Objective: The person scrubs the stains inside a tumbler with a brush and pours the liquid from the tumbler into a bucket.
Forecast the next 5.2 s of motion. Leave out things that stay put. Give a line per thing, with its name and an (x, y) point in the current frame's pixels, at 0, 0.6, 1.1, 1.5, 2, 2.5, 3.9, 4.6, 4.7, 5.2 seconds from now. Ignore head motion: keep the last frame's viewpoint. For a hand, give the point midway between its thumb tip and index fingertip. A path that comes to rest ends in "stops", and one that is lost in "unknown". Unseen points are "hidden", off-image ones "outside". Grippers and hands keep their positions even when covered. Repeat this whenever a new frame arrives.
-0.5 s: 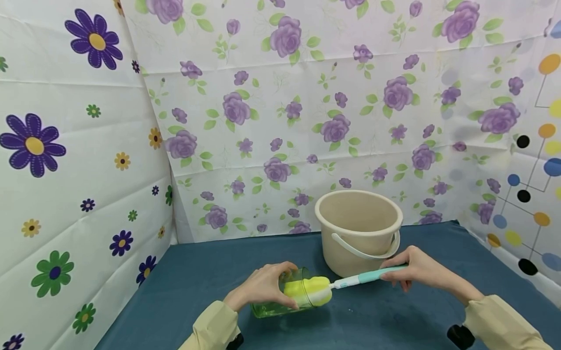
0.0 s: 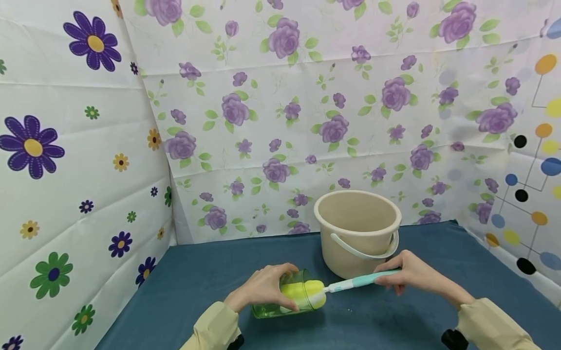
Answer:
sponge brush with teal handle: (341, 286) (335, 285) (327, 283) (327, 281) (331, 278) (334, 284) (337, 282) (332, 279) stops
right hand: (370, 274) (362, 273) (354, 272) (355, 271) (360, 268) (362, 273) (365, 270) stops

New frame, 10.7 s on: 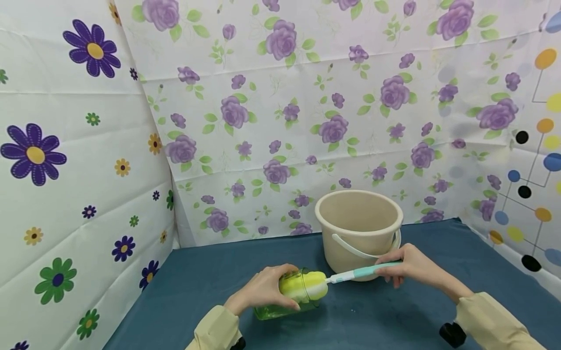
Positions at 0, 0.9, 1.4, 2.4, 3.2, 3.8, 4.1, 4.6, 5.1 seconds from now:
sponge brush with teal handle: (342, 277) (338, 277) (338, 273) (334, 281) (331, 283) (328, 280) (330, 279) (330, 286) (330, 279)
right hand: (371, 266) (367, 266) (367, 263) (363, 269) (358, 271) (355, 270) (356, 269) (357, 274) (357, 267)

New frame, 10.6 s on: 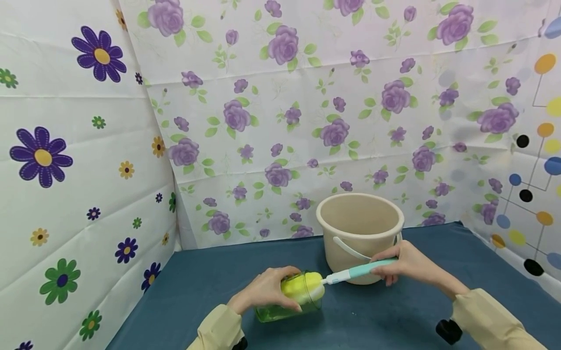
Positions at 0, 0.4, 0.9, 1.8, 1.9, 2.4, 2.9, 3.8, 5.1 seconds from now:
sponge brush with teal handle: (338, 277) (341, 278) (341, 286) (333, 279) (335, 280) (335, 287) (329, 282) stops
right hand: (367, 264) (368, 267) (369, 274) (361, 267) (362, 268) (363, 274) (356, 270) (357, 275) (360, 273)

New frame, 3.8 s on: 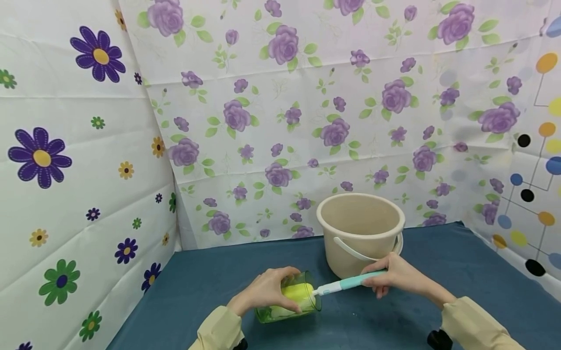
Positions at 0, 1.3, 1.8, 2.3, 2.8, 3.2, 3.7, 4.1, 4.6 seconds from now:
sponge brush with teal handle: (330, 288) (332, 284) (335, 279) (338, 287) (337, 278) (339, 280) (341, 286) (339, 281) (343, 279)
right hand: (357, 275) (360, 273) (363, 268) (365, 273) (366, 267) (368, 267) (369, 274) (368, 269) (371, 266)

